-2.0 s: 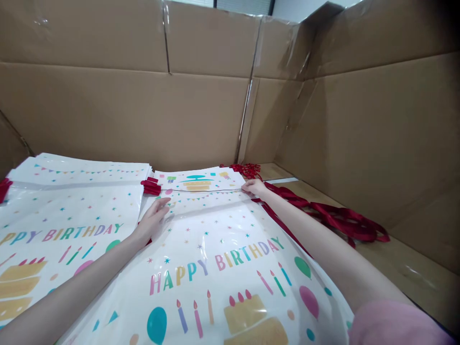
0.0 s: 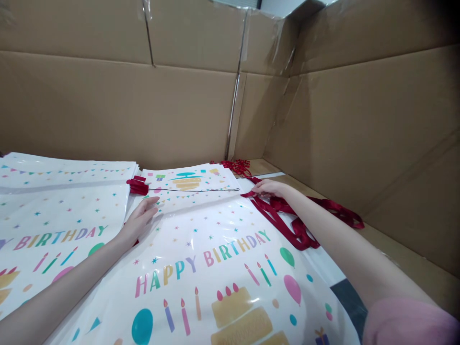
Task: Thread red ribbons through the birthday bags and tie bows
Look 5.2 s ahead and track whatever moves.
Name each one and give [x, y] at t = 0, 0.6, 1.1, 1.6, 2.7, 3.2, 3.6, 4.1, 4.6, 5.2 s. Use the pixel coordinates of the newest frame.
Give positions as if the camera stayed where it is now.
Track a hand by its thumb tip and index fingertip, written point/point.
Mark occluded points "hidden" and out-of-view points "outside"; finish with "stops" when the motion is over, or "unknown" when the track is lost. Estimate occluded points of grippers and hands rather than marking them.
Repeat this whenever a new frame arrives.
left hand: [159, 206]/[160, 199] [158, 206]/[160, 200] [159, 207]/[161, 200] [161, 210]/[161, 201] [165, 215]/[165, 201] stops

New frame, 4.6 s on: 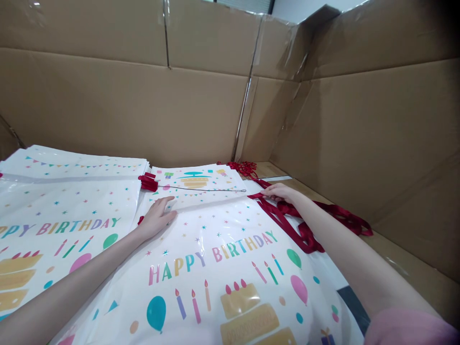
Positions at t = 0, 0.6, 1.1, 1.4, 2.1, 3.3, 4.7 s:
left hand: [175, 211]/[174, 198] [175, 211]/[174, 198] [174, 211]/[173, 198] [174, 211]/[173, 199] [174, 211]/[174, 199] [174, 212]/[175, 199] [177, 223]/[181, 210]
right hand: [258, 193]/[263, 196] [258, 193]/[261, 196] [259, 195]/[263, 197] [261, 194]/[263, 196] [257, 193]/[263, 196] [260, 191]/[262, 195] [142, 221]/[138, 229]

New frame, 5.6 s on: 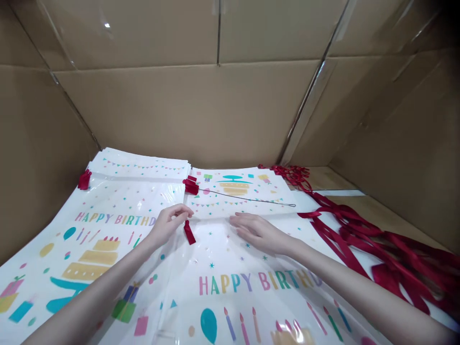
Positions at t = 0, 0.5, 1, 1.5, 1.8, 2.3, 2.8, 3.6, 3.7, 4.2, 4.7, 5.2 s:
white birthday bag with red ribbon: [259, 289] [262, 297] [246, 288] [248, 291] [248, 290] [249, 292] [250, 292] [250, 292] [250, 292] [250, 292] [250, 292] [247, 289]
stack of birthday bags with red ribbons: [111, 228] [111, 228] [111, 228] [111, 228] [111, 228] [111, 228] [115, 230] [114, 227] [115, 225] [117, 220] stops
left hand: [188, 213]/[193, 217] [207, 219]/[212, 211] [218, 219]/[221, 207] [191, 208]/[191, 205] [179, 215]/[178, 217] [184, 214]/[177, 222] [178, 206]/[176, 193] [181, 193]/[182, 179] [181, 191]/[182, 178] [180, 186]/[180, 174] [182, 187]/[180, 172] [185, 182]/[182, 170]
right hand: [237, 231]/[227, 224] [225, 258]/[218, 232] [265, 243]/[258, 222] unknown

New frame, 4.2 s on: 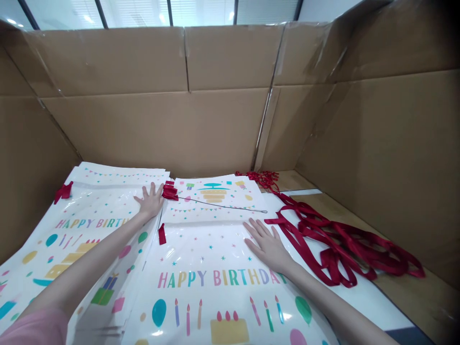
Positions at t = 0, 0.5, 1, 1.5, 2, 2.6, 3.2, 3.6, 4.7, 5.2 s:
stack of birthday bags with red ribbons: [99, 231] [96, 231] [96, 231] [95, 235] [93, 236] [87, 239] [87, 240] [87, 234] [89, 238] [94, 233]
left hand: [162, 195]/[162, 184] [164, 196]/[162, 182] [166, 191]/[164, 180] [114, 258]/[122, 232] outside/[97, 314] [62, 341]/[94, 311] [60, 336]/[103, 318] [64, 318]/[103, 301] [102, 311]/[120, 277] [139, 264]/[148, 243]
right hand: [247, 240]/[244, 224] [196, 226]/[191, 219] [156, 217]/[156, 213] [160, 212]/[160, 210] [159, 211]/[160, 210] [159, 207]/[159, 210] [158, 212]/[159, 210] [156, 212]/[158, 211] [174, 242]/[171, 229] [171, 216]/[168, 205]

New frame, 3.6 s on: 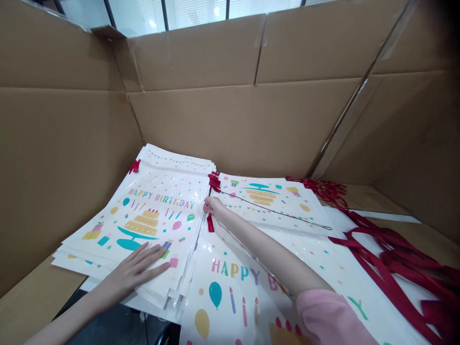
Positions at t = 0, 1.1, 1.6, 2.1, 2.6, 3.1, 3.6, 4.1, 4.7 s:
left hand: [141, 268]/[169, 265] [166, 273]/[180, 250] [192, 243]/[200, 227] [191, 244]/[199, 227] [191, 243]/[199, 227] [193, 238]/[198, 224] [208, 213]/[204, 216] [216, 212]/[204, 215] [217, 211]/[206, 216]
right hand: [204, 201]/[206, 200] [225, 233]/[220, 220] [219, 207]/[215, 196] [214, 196]/[213, 189] [215, 194]/[217, 185] [230, 208]/[227, 204] [211, 210]/[207, 211] stops

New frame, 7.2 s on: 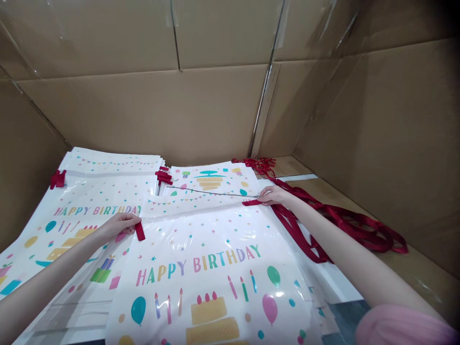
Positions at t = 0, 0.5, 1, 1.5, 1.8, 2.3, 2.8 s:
thin metal threading needle: [213, 193] [213, 193] [213, 193] [213, 193] [213, 193] [205, 188] [205, 190]
white birthday bag with red ribbon: [202, 273] [202, 273] [202, 272] [203, 273] [204, 273] [205, 271] [205, 282]
right hand: [258, 200]/[263, 195] [258, 202]/[263, 195] [257, 203]/[265, 196] [257, 193]/[258, 192] [230, 206]/[227, 205] [219, 195]/[215, 187] [196, 194]/[198, 194]

